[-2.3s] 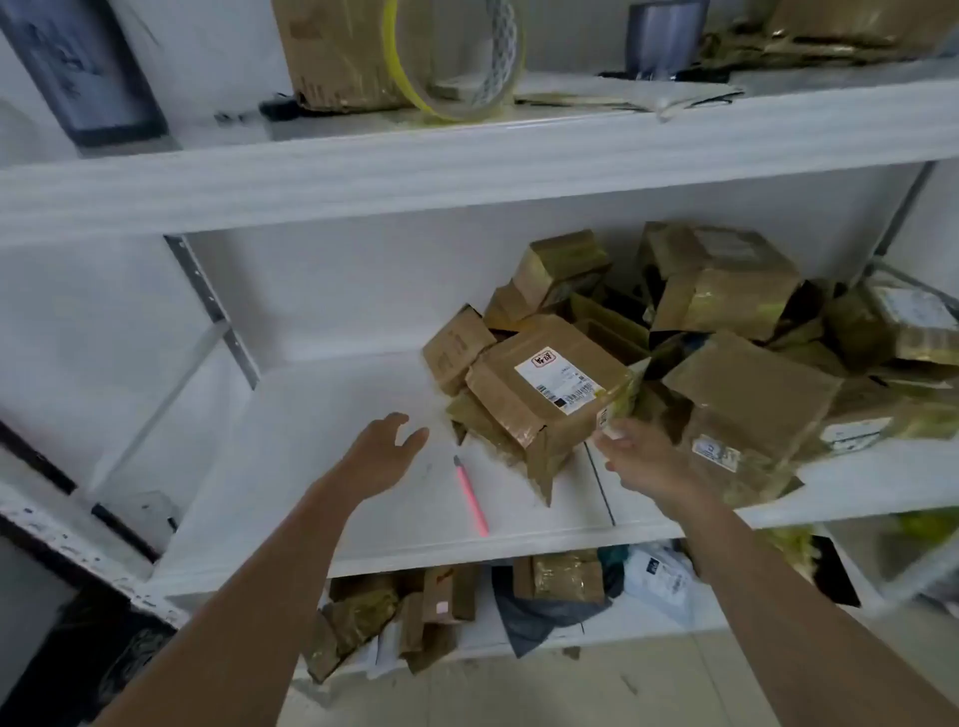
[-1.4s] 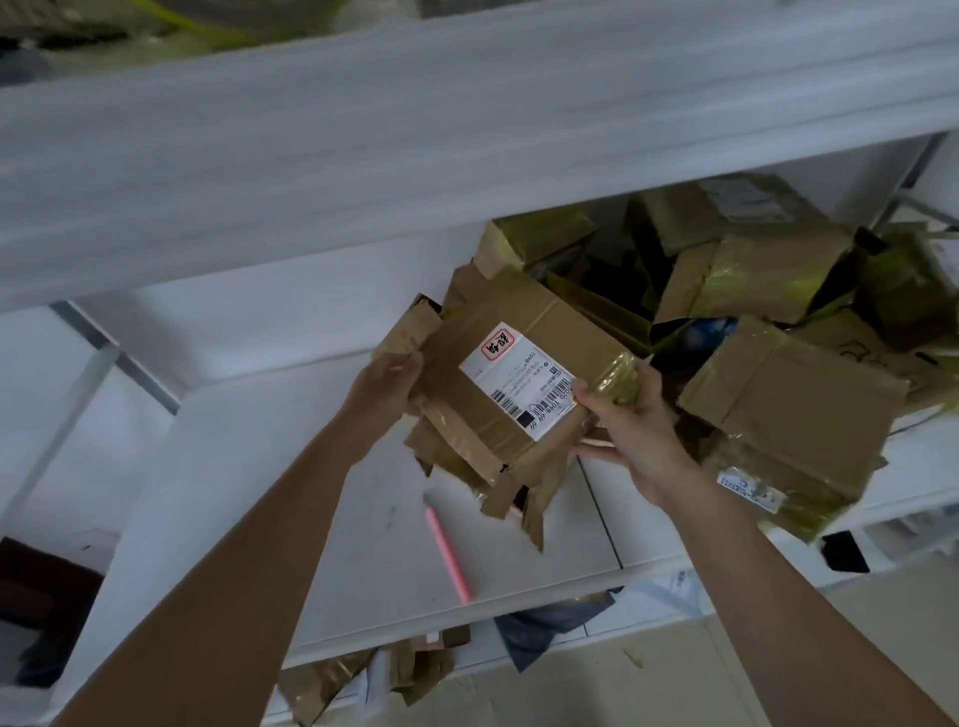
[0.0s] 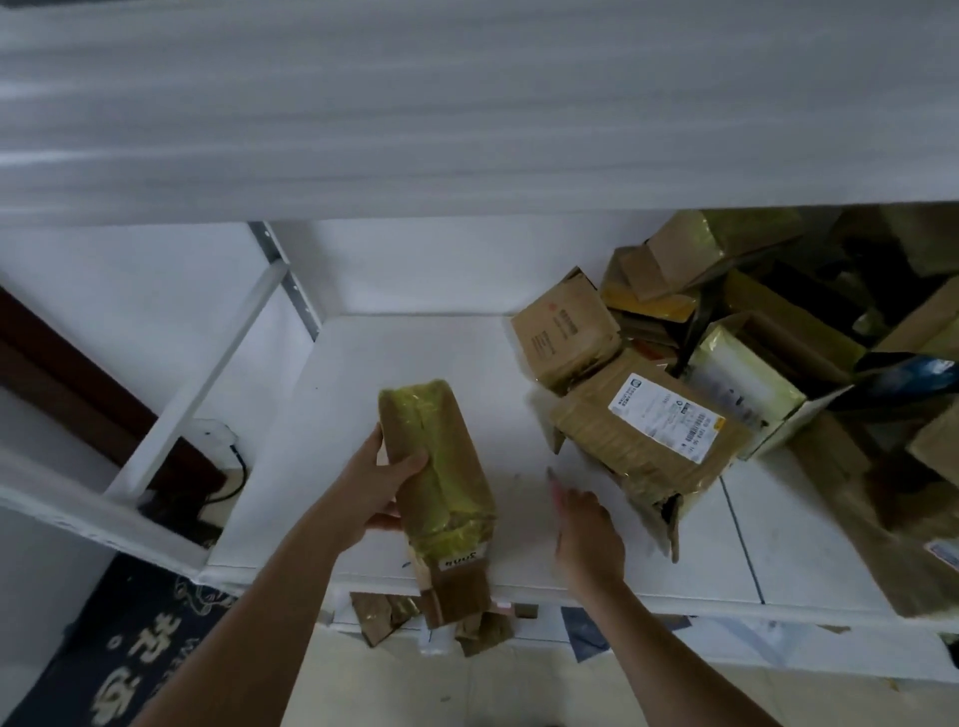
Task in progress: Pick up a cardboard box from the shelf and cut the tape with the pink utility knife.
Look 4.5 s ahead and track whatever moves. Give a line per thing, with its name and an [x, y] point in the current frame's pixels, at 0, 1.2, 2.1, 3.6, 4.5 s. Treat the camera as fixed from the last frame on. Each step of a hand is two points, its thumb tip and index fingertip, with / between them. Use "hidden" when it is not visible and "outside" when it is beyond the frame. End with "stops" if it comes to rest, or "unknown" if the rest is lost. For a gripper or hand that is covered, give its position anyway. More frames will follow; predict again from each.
yellow-taped cardboard box with red-stamped label: [439, 480] [429, 483] [421, 492] [440, 492] [467, 484]
pink utility knife: [554, 483] [461, 408] [431, 431] [530, 598] [621, 503]
left hand: [432, 453]/[404, 420] [417, 460]/[369, 413] [408, 464]/[365, 416] [409, 463]/[378, 409] [489, 493]/[466, 425]
right hand: [558, 526]/[555, 464] [431, 395]/[429, 395] [402, 417]/[410, 424] [466, 567]/[483, 577] [591, 473]/[590, 469]

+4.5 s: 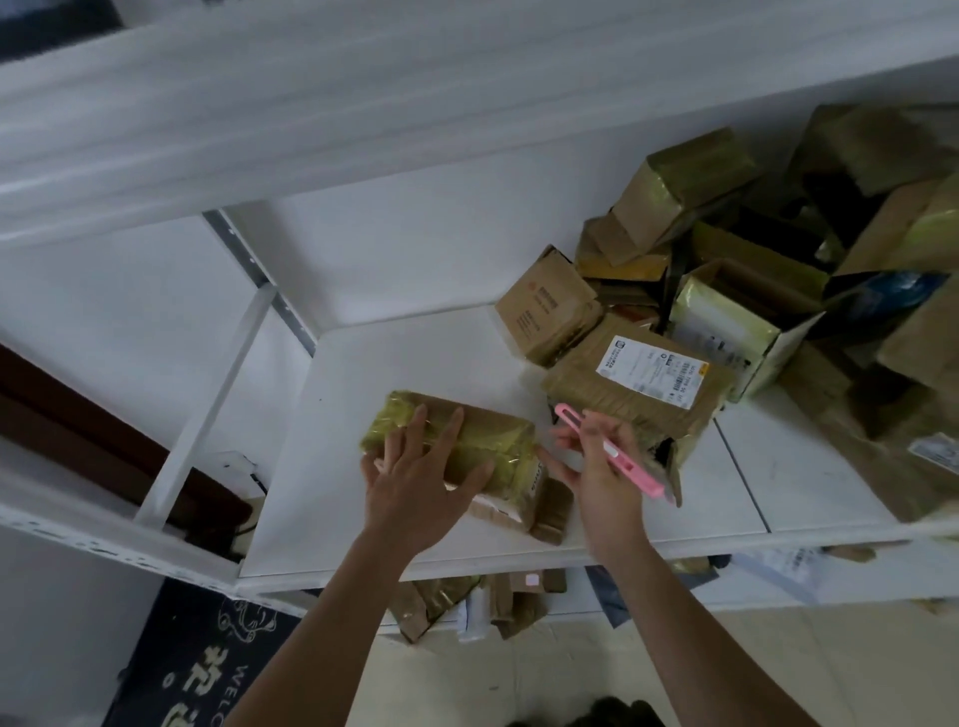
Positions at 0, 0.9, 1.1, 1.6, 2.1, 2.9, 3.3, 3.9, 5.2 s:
yellow-taped cardboard box with red-stamped label: [462, 454] [463, 452] [462, 453] [462, 451] [462, 451] [464, 452] [467, 484] [460, 489] [460, 489]
pink utility knife: [608, 450] [574, 466] [571, 477] [574, 518] [585, 497] [566, 475] [589, 478] [595, 458] [619, 482]
left hand: [485, 461]/[457, 404] [495, 469]/[463, 394] [494, 471]/[462, 395] [494, 471]/[459, 397] [496, 465]/[463, 395] [462, 447]/[440, 409] [500, 487]/[484, 411] [502, 490]/[483, 417] [501, 462]/[464, 402]
right hand: [577, 427]/[576, 424] [549, 434]/[552, 448] [548, 445]/[551, 462] [538, 480]/[545, 501] [545, 462]/[550, 480] [546, 438]/[545, 445] [572, 447]/[574, 451] [552, 434]/[560, 449] [582, 447]/[575, 446]

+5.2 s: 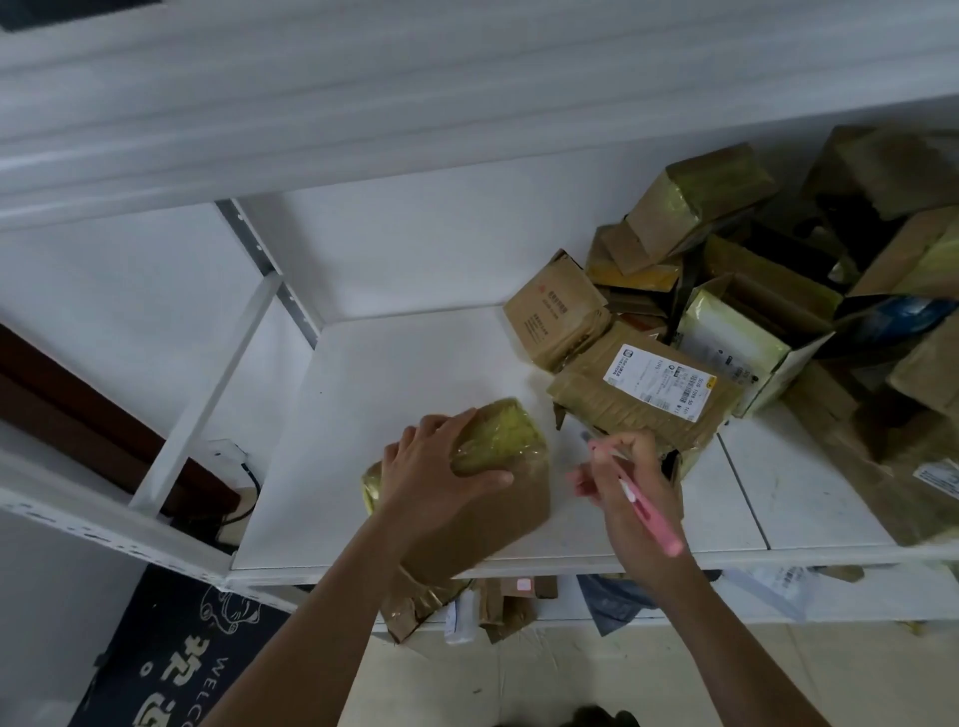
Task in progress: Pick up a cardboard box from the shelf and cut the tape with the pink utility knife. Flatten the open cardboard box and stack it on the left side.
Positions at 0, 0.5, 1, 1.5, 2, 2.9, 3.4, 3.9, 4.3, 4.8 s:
yellow-taped cardboard box with red-stamped label: [465, 492] [471, 481] [451, 480] [448, 470] [430, 479] [399, 484] [402, 479] [401, 512] [402, 441] [379, 451]
pink utility knife: [634, 495] [532, 474] [570, 494] [589, 490] stops
left hand: [508, 467]/[472, 404] [456, 463]/[450, 431] [434, 452]/[420, 444] [429, 444]/[423, 440] [434, 460]/[414, 420] [377, 465]/[360, 418] [366, 442]/[357, 474] [383, 442]/[368, 470] [377, 447]/[285, 413] [294, 533]/[314, 475]
right hand: [592, 456]/[586, 455] [479, 459]/[516, 443] [577, 494]/[574, 472] [451, 447]/[477, 395] [434, 455]/[469, 434] [446, 478]/[437, 432] [451, 459]/[461, 444] [485, 422]/[484, 430] [512, 400]/[503, 417] [508, 453]/[476, 453]

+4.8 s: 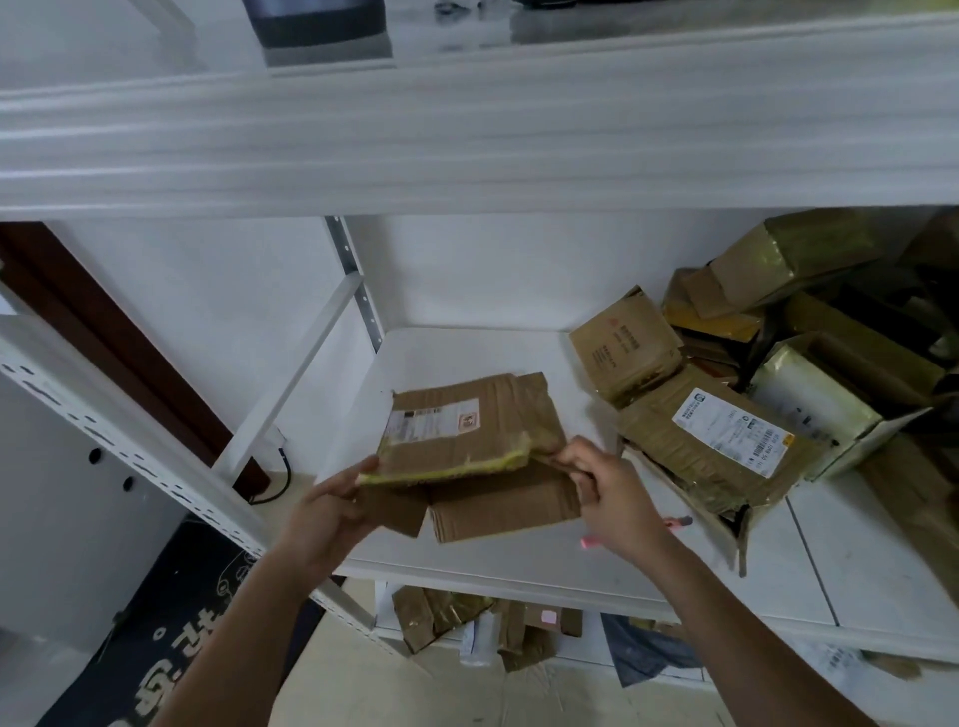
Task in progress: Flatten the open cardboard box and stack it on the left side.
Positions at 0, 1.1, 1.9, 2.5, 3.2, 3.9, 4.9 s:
yellow-taped cardboard box with red-stamped label: [468, 456] [454, 504] [446, 507] [401, 453] [411, 445] [420, 446] [420, 446]
torn cardboard box with white and orange label: [716, 445] [716, 445] [716, 445] [716, 445] [716, 445] [717, 444] [613, 425]
left hand: [361, 522]/[383, 469] [419, 561]/[411, 510] [411, 531]/[367, 486] [390, 503]/[394, 519] [401, 489]/[392, 464] [665, 418]/[672, 416] [549, 452]/[537, 397]
right hand: [579, 479]/[553, 473] [474, 540]/[496, 488] [459, 506]/[482, 458] [430, 501]/[445, 463] [500, 475]/[499, 421] [760, 481]/[776, 472] [707, 432]/[734, 376]

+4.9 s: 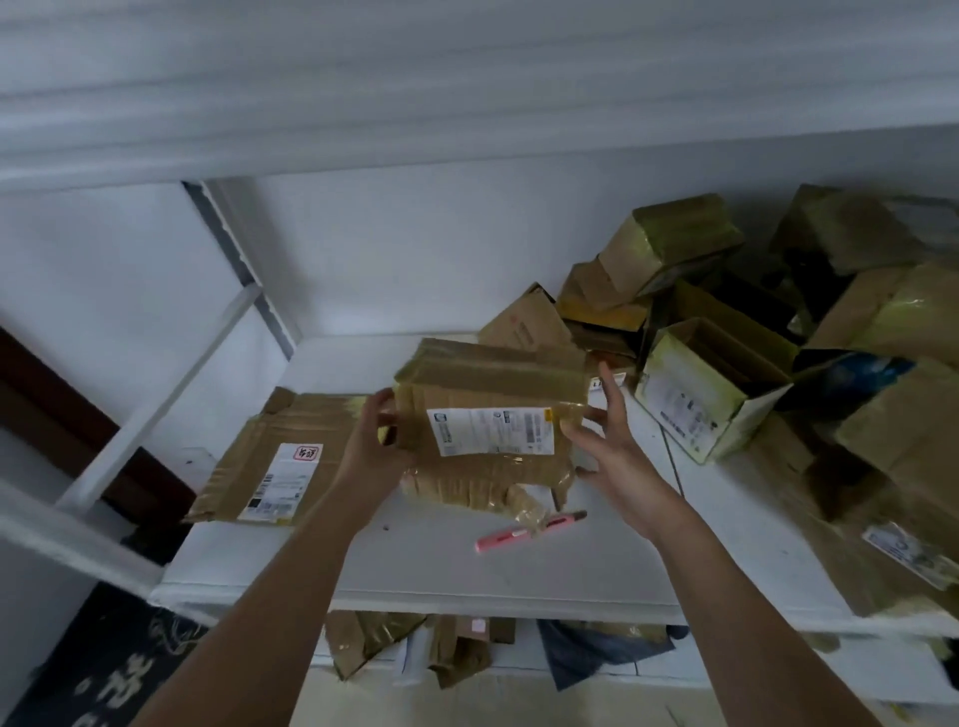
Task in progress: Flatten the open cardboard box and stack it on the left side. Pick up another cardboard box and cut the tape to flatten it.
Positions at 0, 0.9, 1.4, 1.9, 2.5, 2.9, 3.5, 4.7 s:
pink utility knife: [529, 531] [529, 531] [518, 535] [559, 492] [570, 463] [558, 480] [522, 415] [507, 421]
torn cardboard box with white and orange label: [489, 423] [459, 393] [470, 417] [464, 417] [494, 460] [490, 478] [495, 479] [498, 482]
left hand: [423, 455]/[410, 399] [451, 412]/[450, 404] [471, 442]/[442, 416] [460, 442]/[436, 421] [497, 479]/[472, 464] [486, 456]/[433, 405] [473, 462]/[427, 411] [477, 458]/[436, 409]
right hand: [554, 422]/[590, 364] [467, 442]/[468, 418] [552, 506]/[541, 493] [591, 505]/[596, 504] [530, 446]/[543, 446] [524, 478]/[540, 472] [495, 406]/[487, 401] [484, 413]/[483, 411]

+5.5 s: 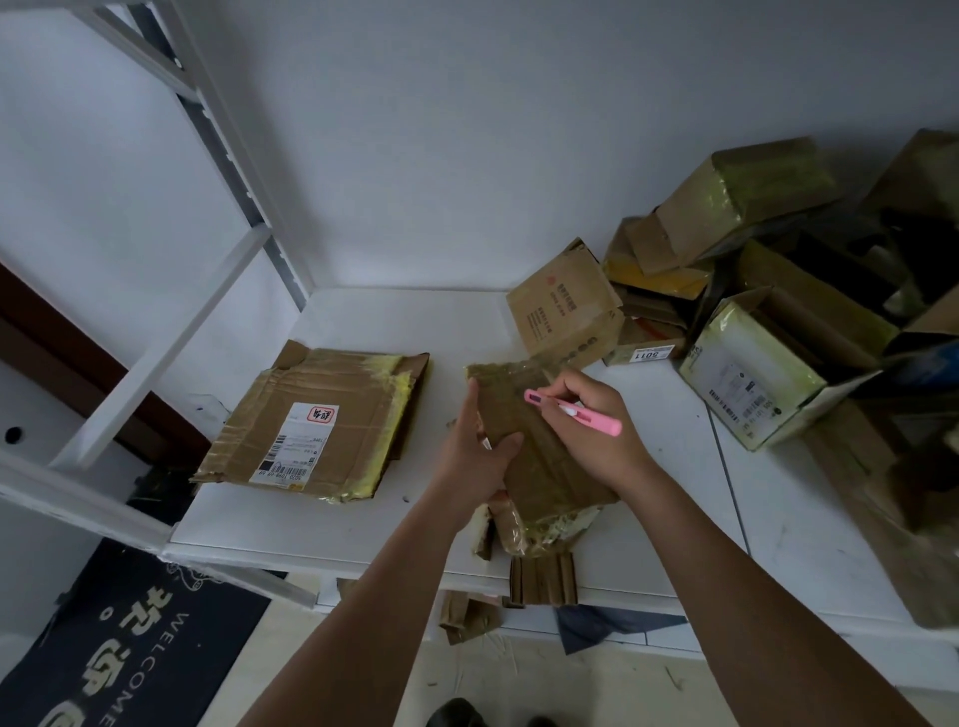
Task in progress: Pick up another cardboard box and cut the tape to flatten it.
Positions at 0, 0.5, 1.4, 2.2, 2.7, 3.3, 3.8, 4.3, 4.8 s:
pink utility knife: [572, 412] [602, 451] [736, 572] [726, 494] [712, 552] [704, 556] [726, 597] [704, 550] [733, 546]
torn cardboard box with white and orange label: [536, 456] [539, 458] [561, 468] [551, 476] [547, 487] [542, 491] [545, 481] stops
left hand: [517, 432]/[470, 375] [527, 432]/[484, 372] [549, 433]/[513, 395] [593, 465]/[548, 409] [589, 522]/[568, 425] [597, 525]/[574, 427] [600, 511]/[576, 417] [600, 512]/[574, 415] [604, 504]/[573, 412]
right hand: [540, 403]/[543, 409] [562, 438]/[569, 449] [696, 514]/[700, 525] [700, 455]/[693, 437] [668, 498]/[666, 494] [653, 502]/[652, 506] [660, 539]/[664, 549] [654, 495]/[654, 504] [674, 492]/[683, 502]

